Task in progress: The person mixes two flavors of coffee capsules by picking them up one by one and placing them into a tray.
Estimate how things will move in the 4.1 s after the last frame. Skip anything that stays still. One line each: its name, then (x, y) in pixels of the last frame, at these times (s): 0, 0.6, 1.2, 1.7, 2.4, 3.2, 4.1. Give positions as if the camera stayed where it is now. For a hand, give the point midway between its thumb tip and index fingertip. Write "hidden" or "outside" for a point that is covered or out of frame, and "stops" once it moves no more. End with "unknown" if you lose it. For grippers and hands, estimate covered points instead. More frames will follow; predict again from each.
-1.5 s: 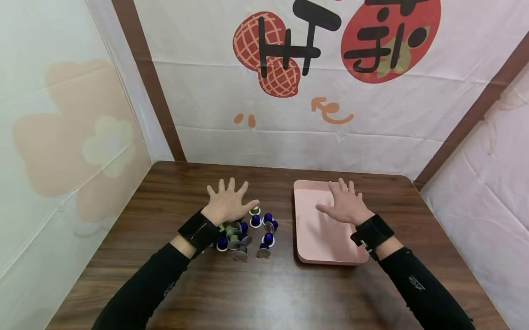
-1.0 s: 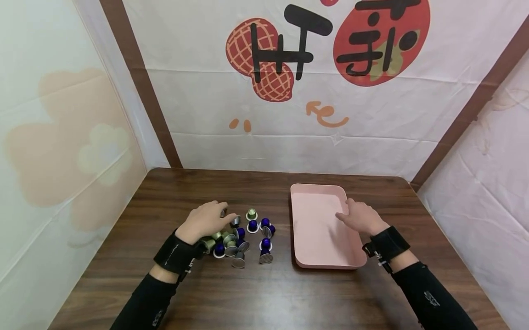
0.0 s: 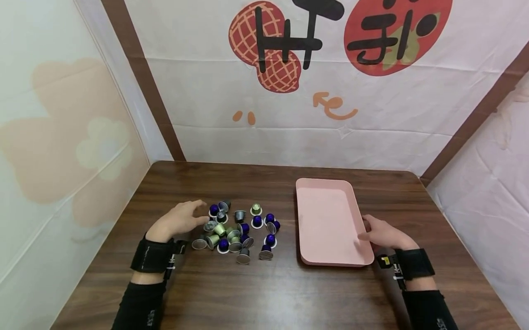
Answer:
gray coffee capsule: (199, 243) (202, 243) (199, 235) (212, 219) (274, 212) (314, 216) (306, 222)
left hand: (198, 213) (193, 244) (191, 235) (207, 216) (265, 215) (302, 218) (296, 211)

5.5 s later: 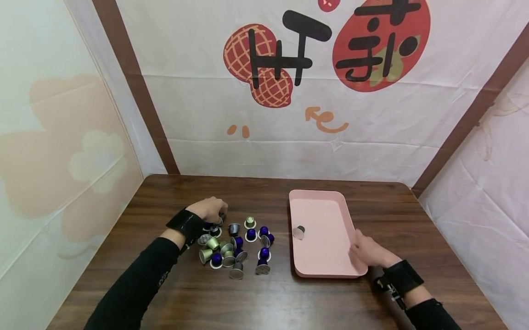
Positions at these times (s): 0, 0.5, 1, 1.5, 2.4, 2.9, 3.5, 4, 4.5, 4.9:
gray coffee capsule: (221, 218) (226, 216) (241, 210) (270, 217) (326, 236) (332, 244) (343, 251) stops
left hand: (212, 218) (217, 218) (232, 215) (263, 220) (315, 239) (320, 246) (314, 235) (264, 218) (230, 229) (227, 229)

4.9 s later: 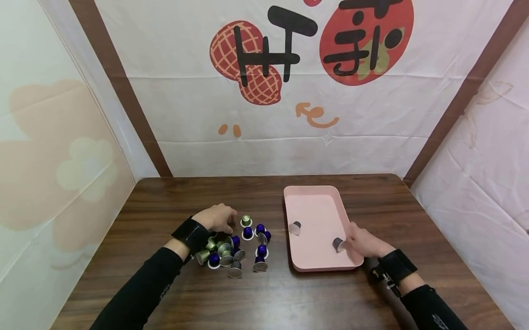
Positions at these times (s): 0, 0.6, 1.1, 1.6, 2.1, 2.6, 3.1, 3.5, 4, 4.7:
gray coffee capsule: (230, 227) (231, 225) (229, 223) (238, 217) (266, 227) (286, 243) (306, 259) (301, 264) stops
left hand: (223, 229) (221, 231) (216, 229) (227, 220) (259, 232) (290, 254) (299, 260) (297, 250) (254, 221) (235, 222)

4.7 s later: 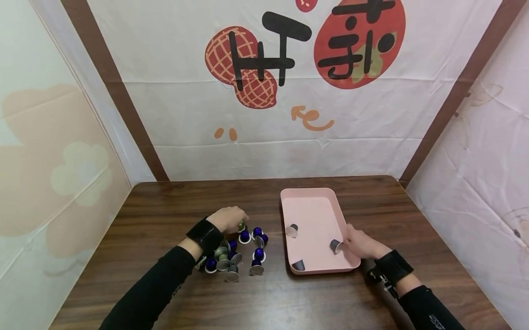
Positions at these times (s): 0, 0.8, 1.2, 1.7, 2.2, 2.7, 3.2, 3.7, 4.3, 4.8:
green coffee capsule: (241, 225) (240, 221) (249, 217) (272, 224) (291, 233) (302, 242) (299, 253) stops
left hand: (232, 225) (230, 223) (241, 219) (263, 226) (282, 237) (292, 245) (287, 239) (245, 224) (201, 224) (191, 230)

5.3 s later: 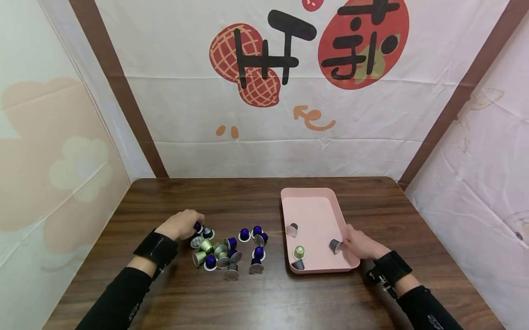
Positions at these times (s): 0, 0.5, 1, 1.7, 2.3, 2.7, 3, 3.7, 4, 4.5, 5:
blue coffee capsule: (198, 226) (205, 214) (240, 207) (284, 206) (294, 207) (295, 215) stops
left hand: (188, 229) (197, 214) (233, 209) (276, 209) (285, 210) (281, 202) (257, 204) (199, 229) (193, 237) (191, 240) (187, 234)

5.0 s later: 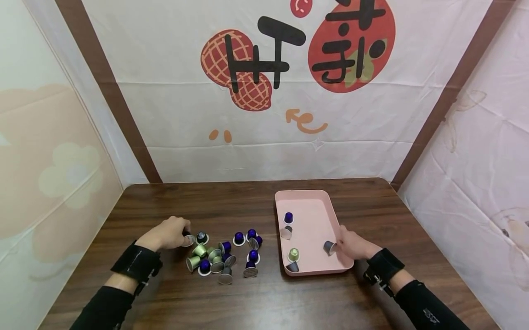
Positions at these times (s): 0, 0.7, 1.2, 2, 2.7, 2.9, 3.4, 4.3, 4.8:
blue coffee capsule: (188, 238) (222, 218) (252, 206) (282, 200) (283, 210) stops
left hand: (180, 239) (215, 219) (245, 206) (273, 202) (275, 201) (271, 199) (230, 208) (197, 237) (198, 236)

